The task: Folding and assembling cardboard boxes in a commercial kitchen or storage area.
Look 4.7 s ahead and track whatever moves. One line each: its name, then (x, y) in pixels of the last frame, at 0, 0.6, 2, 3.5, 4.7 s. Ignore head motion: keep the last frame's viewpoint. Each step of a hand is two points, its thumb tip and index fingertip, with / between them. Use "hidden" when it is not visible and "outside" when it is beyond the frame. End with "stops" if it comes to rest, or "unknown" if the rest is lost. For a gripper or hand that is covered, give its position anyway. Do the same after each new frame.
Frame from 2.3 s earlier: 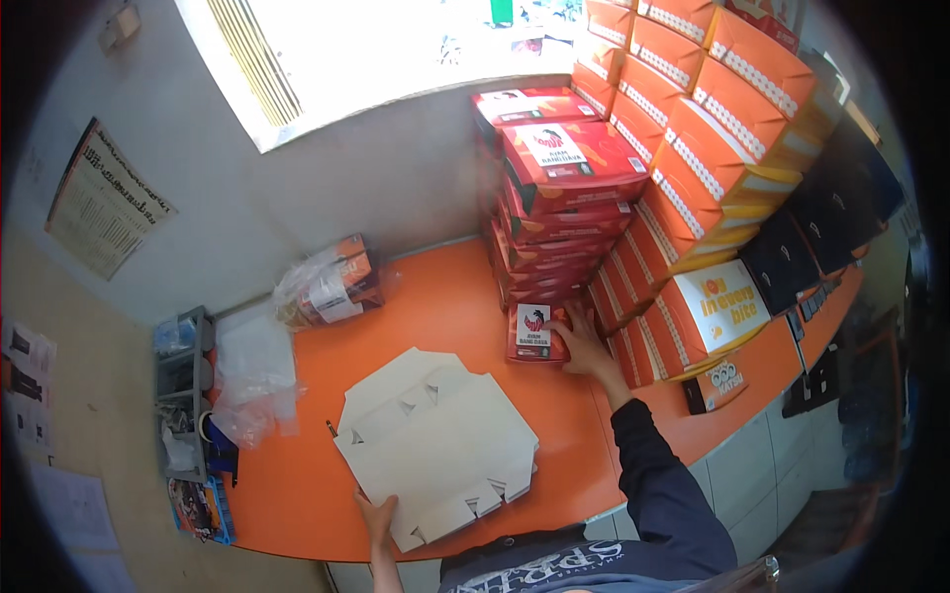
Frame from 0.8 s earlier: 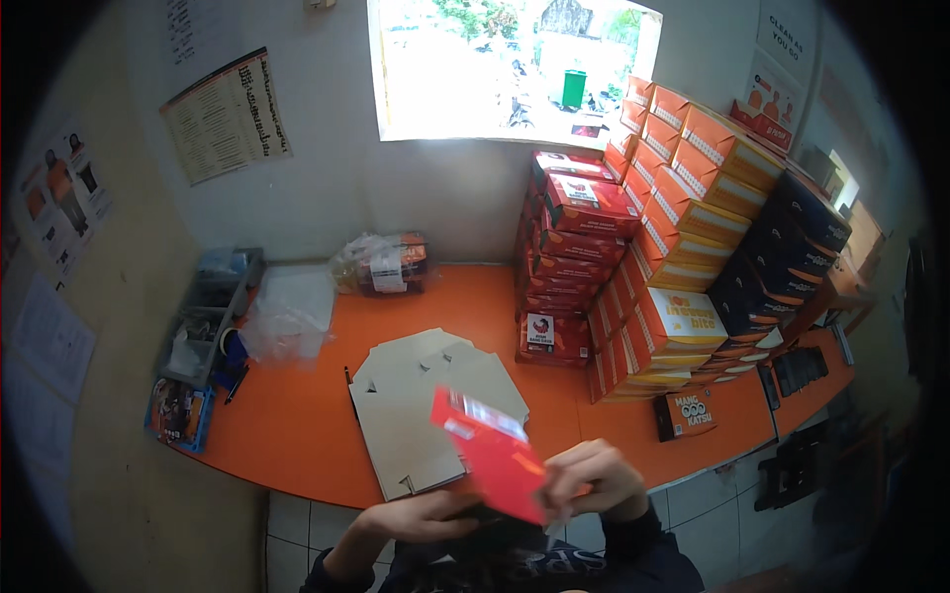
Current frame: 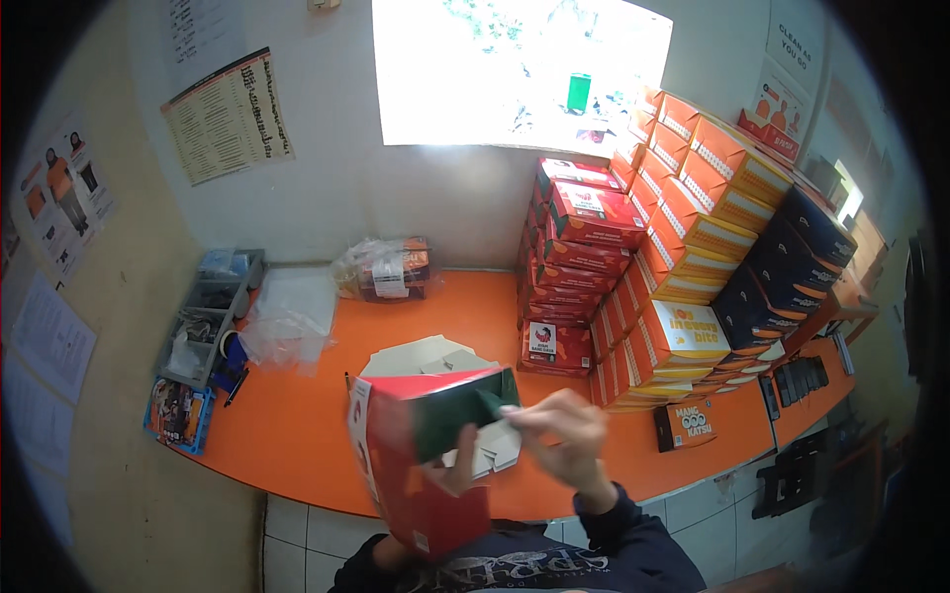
red cardboard food box: (423, 452) (501, 454) (429, 414) (469, 446) (460, 431)
left hand: (446, 434)/(420, 404) (454, 493)/(467, 471) (462, 424)/(456, 408) (474, 486)/(447, 397) (410, 420)/(463, 411)
right hand: (521, 418)/(520, 406) (557, 386)/(553, 392) (488, 438)/(489, 434) (523, 453)/(497, 407) (474, 457)/(472, 418)

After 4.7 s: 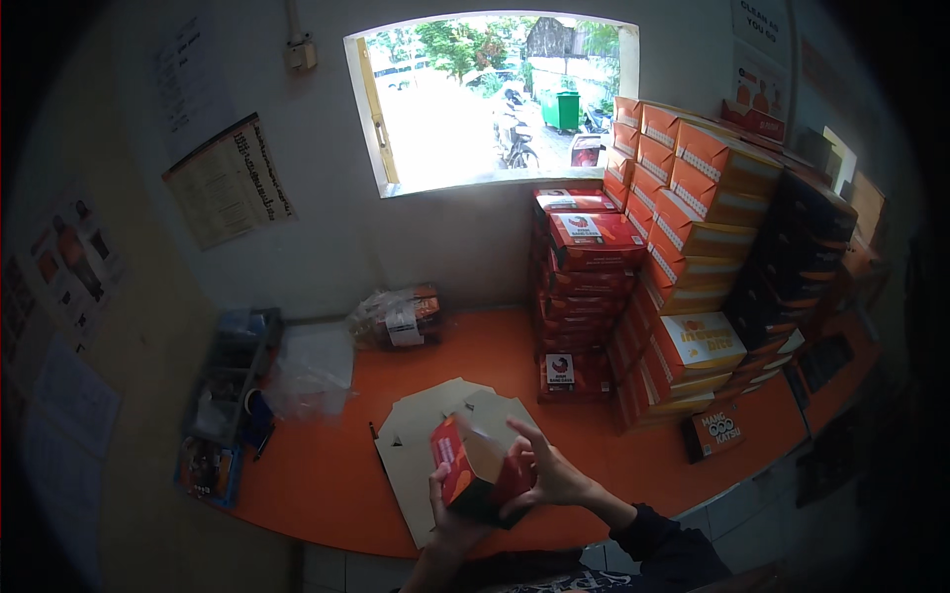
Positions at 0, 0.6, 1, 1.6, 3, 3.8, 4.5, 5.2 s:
red cardboard food box: (481, 471) (523, 506) (519, 517) (497, 466) (578, 363) stops
red cardboard food box: (433, 423) (433, 423) (433, 423) (433, 423) (470, 459) (474, 467) (475, 492) (463, 520)
left hand: (435, 464)/(486, 451) (516, 508)/(493, 465) (532, 545)/(475, 482) (487, 498)/(449, 464) (464, 481)/(457, 451) (506, 510)/(515, 491) (507, 501)/(519, 476) (499, 483)/(471, 447)
right hand: (498, 494)/(493, 458) (510, 496)/(519, 460) (530, 564)/(533, 481) (524, 512)/(589, 423) (468, 480)/(460, 479) (528, 506)/(518, 502) (514, 488)/(498, 478) (507, 483)/(508, 465)

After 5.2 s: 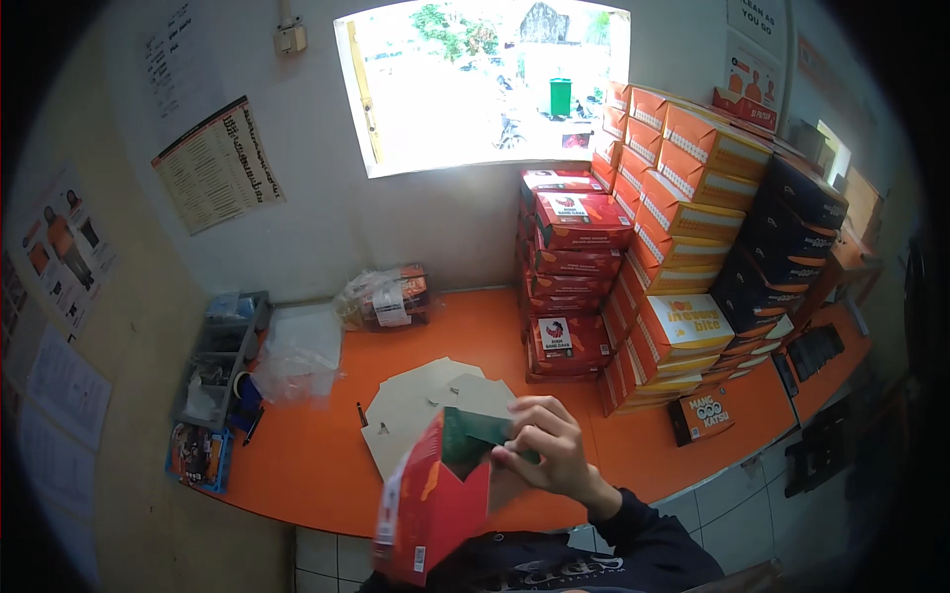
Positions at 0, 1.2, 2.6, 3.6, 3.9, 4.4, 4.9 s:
red cardboard food box: (442, 489) (493, 461) (500, 518) (461, 481) (459, 446) (454, 440) (521, 500)
left hand: (485, 460)/(456, 423) (476, 481)/(474, 461) (453, 545)/(467, 430) (415, 438)/(406, 407) (415, 445)/(455, 427) (440, 459)/(464, 438) (517, 499)/(489, 443)
right hand: (493, 460)/(493, 440) (502, 475)/(501, 445) (576, 463)/(517, 446) (519, 520)/(492, 530) (505, 476)/(507, 460) (508, 461)/(506, 425) (501, 481)/(517, 435)

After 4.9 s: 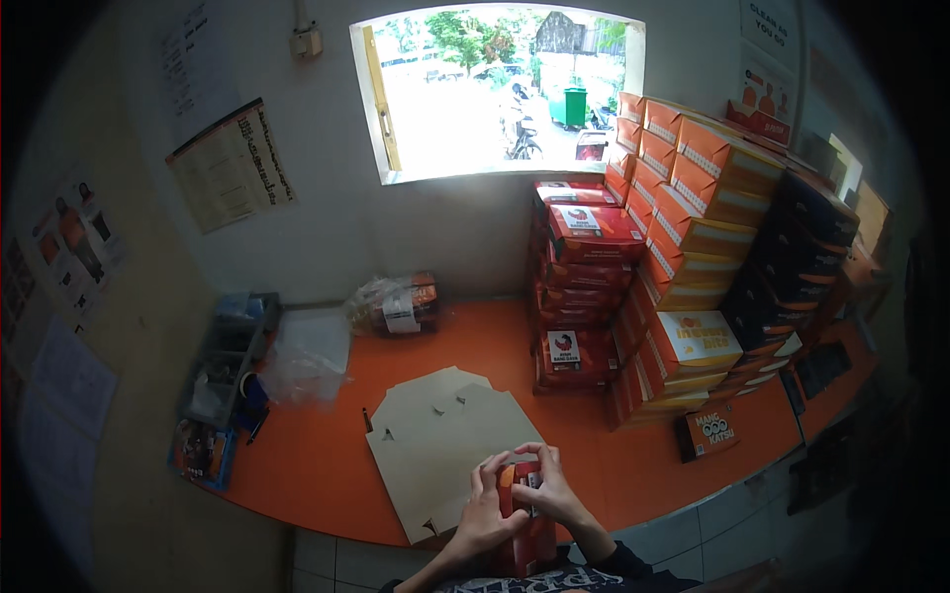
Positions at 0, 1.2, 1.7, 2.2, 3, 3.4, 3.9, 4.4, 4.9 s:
red cardboard food box: (524, 511) (564, 376) (587, 342) stops
red cardboard food box: (445, 445) (445, 445) (445, 445) (457, 456) (482, 482) (438, 473) (460, 502) (475, 521) (490, 500)
left hand: (520, 510)/(496, 454) (507, 479)/(464, 431) (455, 464)/(434, 448) (456, 478)/(452, 451) (493, 504)/(501, 482) (448, 455)/(419, 431) (487, 531)/(482, 481) (489, 529)/(493, 516) (498, 502)/(505, 483)
right hand: (506, 492)/(524, 447) (549, 414)/(537, 381) (475, 502)/(464, 486) (470, 462)/(461, 459) (507, 491)/(490, 485) (499, 460)/(507, 444) (510, 451)/(523, 423) (521, 484)/(512, 468) (501, 494)/(499, 480)

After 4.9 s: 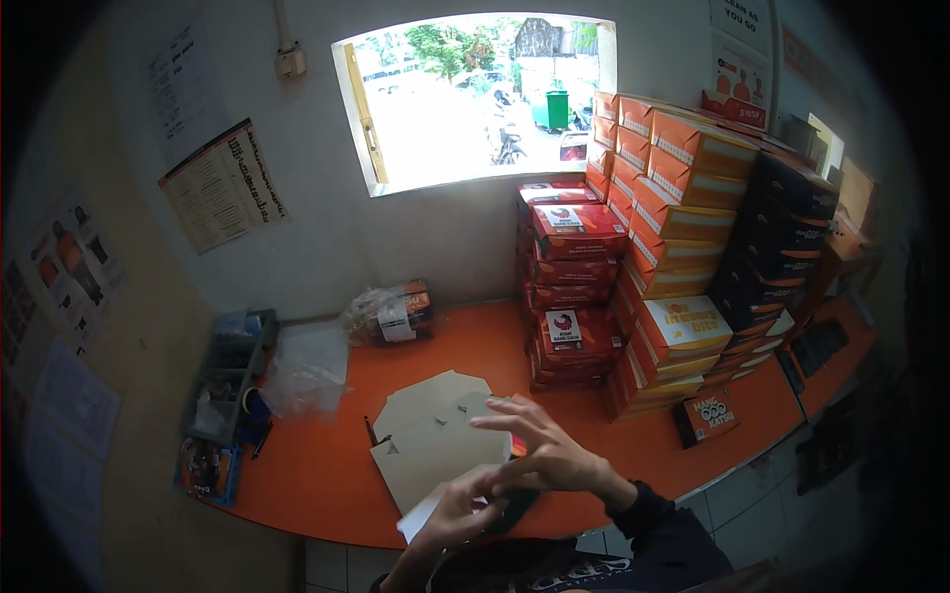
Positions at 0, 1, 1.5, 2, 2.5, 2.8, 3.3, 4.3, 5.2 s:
red cardboard food box: (490, 492) (476, 489) (505, 542) (484, 484) (467, 474) (466, 454) (475, 450) (498, 468) (581, 315)
left hand: (499, 495)/(503, 476) (491, 472)/(489, 456) (481, 562)/(509, 445) (483, 548)/(477, 459) (407, 447)/(422, 416) (431, 455)/(470, 441) (445, 458)/(487, 444) (515, 526)/(458, 461) (451, 500)/(425, 402)
right hand: (500, 484)/(496, 471) (523, 482)/(534, 463) (573, 508)/(545, 492) (546, 485)/(523, 491) (531, 530)/(502, 538) (518, 486)/(513, 474) (518, 472)/(514, 437) (518, 540)/(513, 460) (597, 345)/(580, 321)

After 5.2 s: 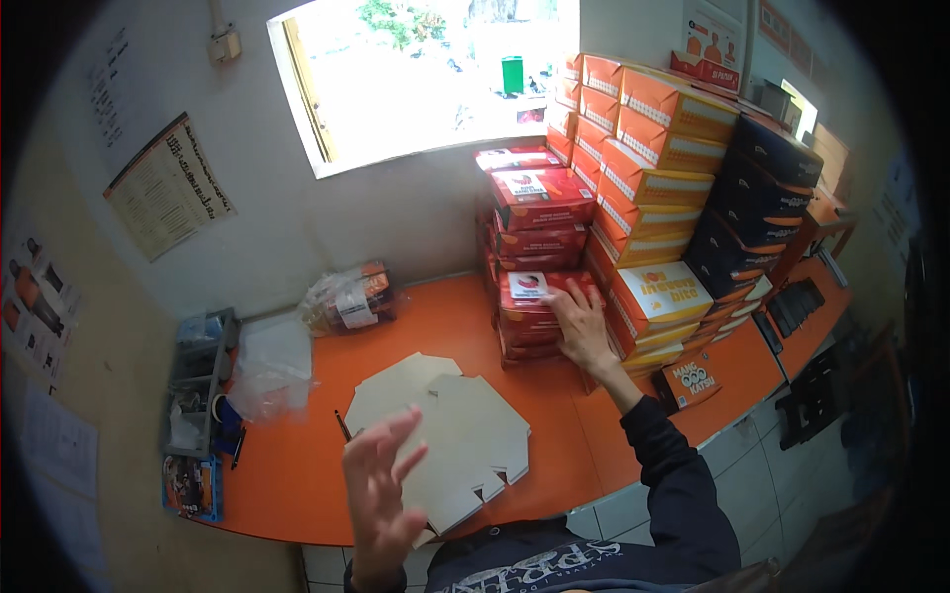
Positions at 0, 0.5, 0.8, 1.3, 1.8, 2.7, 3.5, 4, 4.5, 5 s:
red cardboard food box: (453, 445) (431, 451) (420, 456) (440, 481) (418, 505) (368, 517) (446, 546) (438, 541) (456, 554) (362, 471)
left hand: (421, 527)/(380, 418) outside outside/(460, 512) (442, 489)/(426, 485) (466, 502)/(476, 485) (462, 452)/(433, 425) (475, 530)/(474, 517) (482, 507)/(490, 497) (483, 491)/(494, 482) (416, 450)/(401, 427)
right hand: (565, 320)/(545, 296) (461, 498)/(446, 493) (462, 497)/(439, 488) (524, 451)/(509, 447) (486, 473)/(478, 468) (470, 457)/(475, 438) (513, 483)/(493, 464) (485, 484)/(476, 476) (488, 492)/(477, 488) (481, 437)/(484, 417)

